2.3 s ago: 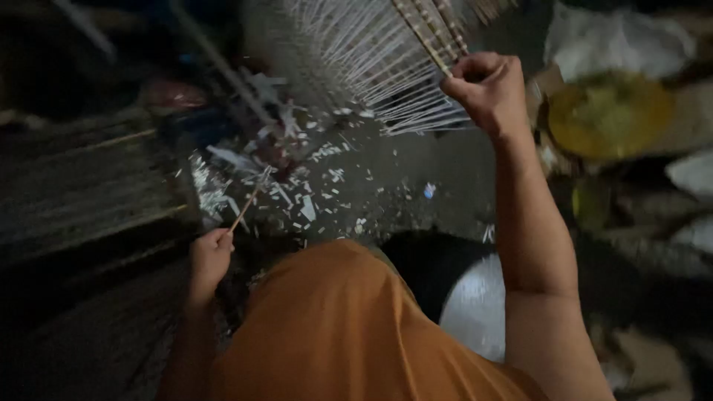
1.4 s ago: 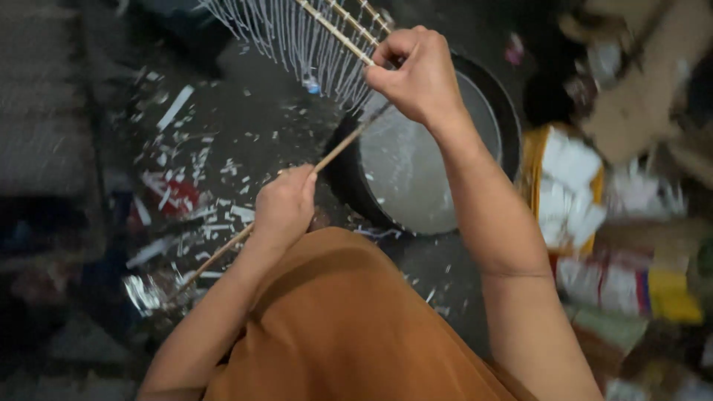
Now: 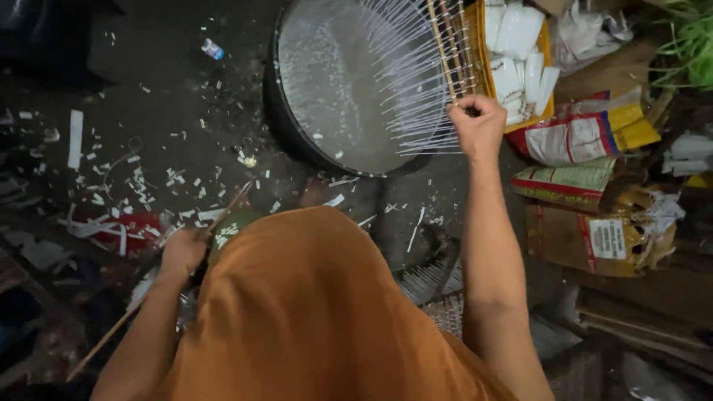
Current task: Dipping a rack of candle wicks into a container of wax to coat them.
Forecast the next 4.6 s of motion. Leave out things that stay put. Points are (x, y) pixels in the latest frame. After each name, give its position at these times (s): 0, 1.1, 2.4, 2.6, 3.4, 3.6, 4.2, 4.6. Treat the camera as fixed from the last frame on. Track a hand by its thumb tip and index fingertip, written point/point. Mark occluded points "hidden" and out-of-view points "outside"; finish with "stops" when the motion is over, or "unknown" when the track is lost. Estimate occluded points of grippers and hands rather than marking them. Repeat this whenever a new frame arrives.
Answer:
bunch of wooden rods with hanging white candle wicks: (440, 50) (399, 70) (390, 86) (391, 87) (416, 34) (429, 24) outside outside
long wooden stick with a white waxy tip: (162, 278) (236, 300) (235, 322) (227, 306) (184, 224) (203, 175) (250, 134) (226, 107)
left hand: (201, 237)/(204, 231) (223, 341)/(221, 347) (223, 370)/(224, 370) (224, 359)/(220, 360) (185, 229)/(180, 242) (198, 180)/(199, 180) (298, 110)/(298, 106) (262, 78)/(266, 72)
right hand: (451, 108)/(455, 105) (408, 111)/(410, 113) (394, 119)/(393, 119) (393, 120)/(392, 120) (439, 95)/(441, 91) (454, 89)/(458, 87) (489, 94)/(494, 87) (484, 106)/(492, 102)

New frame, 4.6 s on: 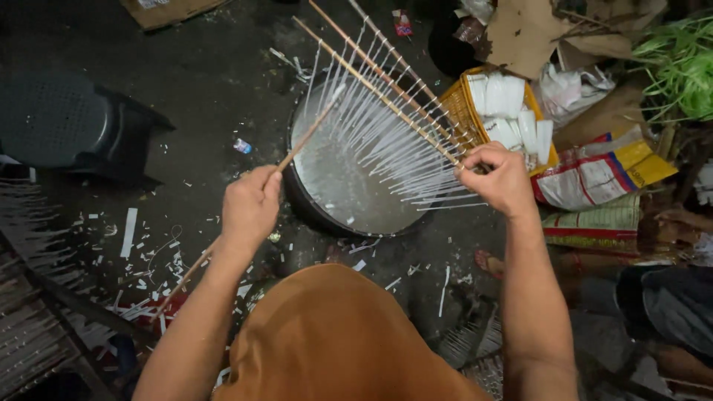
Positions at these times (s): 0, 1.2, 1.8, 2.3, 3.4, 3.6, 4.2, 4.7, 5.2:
bunch of wooden rods with hanging white candle wicks: (384, 98) (373, 123) (371, 119) (379, 110) (402, 113) (396, 110) (419, 110) (438, 96) (433, 96)
long wooden stick with a white waxy tip: (250, 200) (216, 184) (204, 202) (228, 222) (274, 241) (301, 228) (288, 245) (282, 261) (258, 282)
left hand: (276, 176)/(279, 171) (283, 136)/(278, 142) (272, 153)/(265, 160) (265, 186)/(264, 183) (316, 217)/(317, 214) (336, 209)/(335, 202) (331, 221)/(330, 226) (319, 240)/(322, 241) (298, 256)/(300, 256)
right hand: (460, 174)/(466, 170) (453, 188)/(459, 186) (450, 185)/(457, 183) (461, 181)/(467, 180) (471, 182)/(479, 178) (471, 185)/(479, 181) (492, 192)/(496, 185) (506, 179)/(515, 176) (500, 178)/(509, 176)

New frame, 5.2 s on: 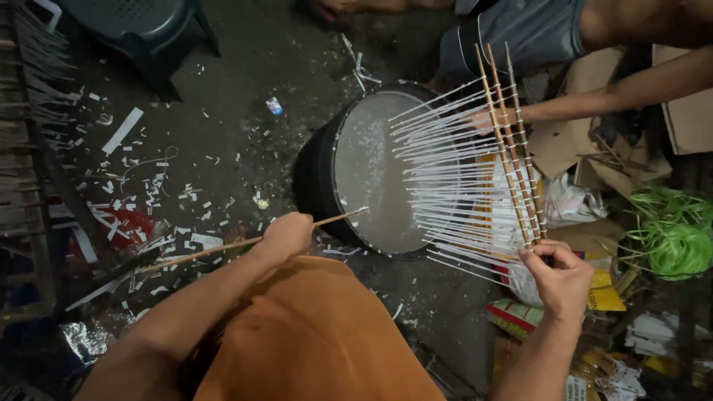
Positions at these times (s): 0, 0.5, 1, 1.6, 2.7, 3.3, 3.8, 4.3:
bunch of wooden rods with hanging white candle wicks: (501, 154) (501, 151) (488, 153) (471, 151) (461, 147) (457, 146) (460, 143) (473, 140)
long wooden stick with a white waxy tip: (254, 239) (254, 238) (271, 219) (306, 172) (302, 165) (295, 167) (291, 170) (265, 183)
left hand: (304, 233)/(304, 234) (304, 228)/(306, 229) (319, 206)/(316, 210) (344, 163)/(345, 153) (350, 158)/(351, 151) (350, 159)/(351, 153) (340, 157)/(337, 156) (315, 167)/(309, 172)
right hand: (524, 251)/(533, 252) (523, 247)/(532, 248) (511, 251)/(519, 246) (501, 249)/(509, 246) (492, 241)/(500, 243) (489, 239)/(498, 240) (494, 244)/(502, 243) (507, 245)/(516, 244)

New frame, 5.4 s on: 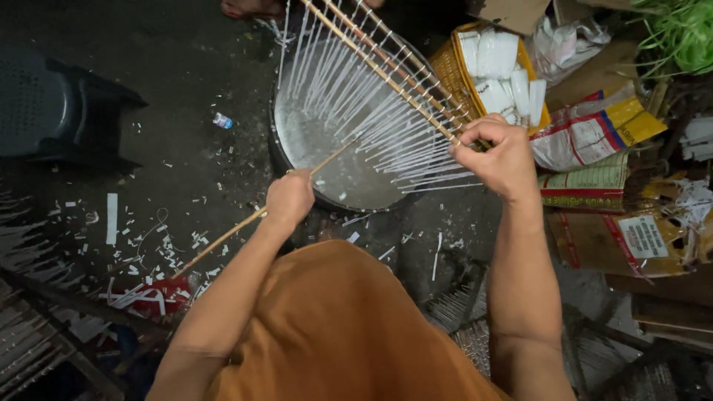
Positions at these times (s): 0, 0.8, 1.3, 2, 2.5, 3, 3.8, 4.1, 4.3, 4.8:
bunch of wooden rods with hanging white candle wicks: (384, 76) (379, 73) (373, 73) (383, 76) (380, 80) (385, 78) (383, 84) (379, 85) (389, 90) (414, 95)
long wooden stick with a white waxy tip: (265, 208) (246, 233) (269, 203) (246, 227) (248, 191) (252, 197) (249, 179) (242, 194) (238, 200) (262, 233)
left hand: (309, 180)/(310, 181) (283, 200)/(286, 201) (309, 174)/(308, 175) (285, 194)/(283, 198) (279, 162)/(277, 157) (285, 161)/(285, 165) (278, 145)/(280, 147) (275, 155)/(273, 164) (272, 164)/(271, 170) (304, 211)/(306, 209)
right hand: (453, 148)/(461, 147) (454, 144)/(461, 137) (448, 147)/(456, 142) (459, 150)/(465, 144) (465, 155)/(472, 150) (476, 162)/(486, 157) (477, 164)/(486, 161) (477, 166)/(486, 164) (476, 167)/(484, 164) (461, 144)/(469, 150)

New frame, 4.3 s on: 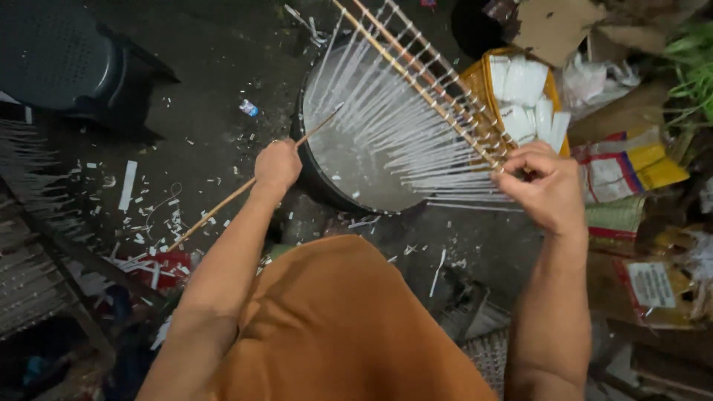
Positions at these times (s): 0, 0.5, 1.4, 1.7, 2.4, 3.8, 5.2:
bunch of wooden rods with hanging white candle wicks: (421, 89) (446, 96) (452, 99) (452, 95) (450, 97) (453, 110) (411, 106)
long wooden stick with a white waxy tip: (255, 179) (274, 213) (336, 204) (338, 206) (330, 206) (263, 229) (265, 276)
left hand: (293, 149)/(291, 155) (319, 199)/(320, 197) (361, 201)/(367, 196) (368, 200)/(374, 196) (362, 201)/(368, 198) (311, 205)/(306, 211) (287, 249)/(289, 243)
right hand: (496, 175)/(504, 173) (484, 150)/(491, 157) (474, 152)/(482, 156) (472, 153)/(480, 156) (470, 155)/(480, 157) (478, 157)/(482, 153) (426, 156)/(429, 155)

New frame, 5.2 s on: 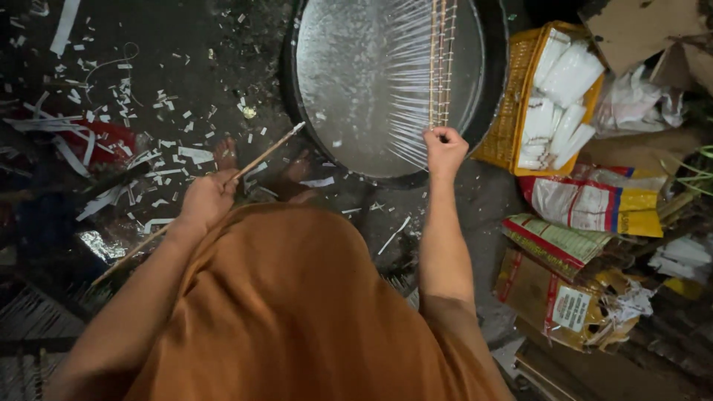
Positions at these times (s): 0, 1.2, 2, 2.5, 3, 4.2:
bunch of wooden rods with hanging white candle wicks: (435, 65) (373, 59) (437, 70) (503, 83) (450, 68) (423, 72)
long wooden stick with a white waxy tip: (198, 204) (167, 195) (161, 194) (161, 199) (158, 205) (152, 205)
left hand: (234, 182)/(239, 175) (203, 171)/(207, 163) (203, 168)/(205, 162) (204, 172)/(210, 167) (202, 178)/(207, 171) (194, 179)/(199, 174)
right hand: (426, 131)/(430, 132) (368, 142)/(372, 140) (429, 152)/(432, 149) (487, 146)/(491, 145) (437, 134)/(442, 133) (420, 149)/(423, 147)

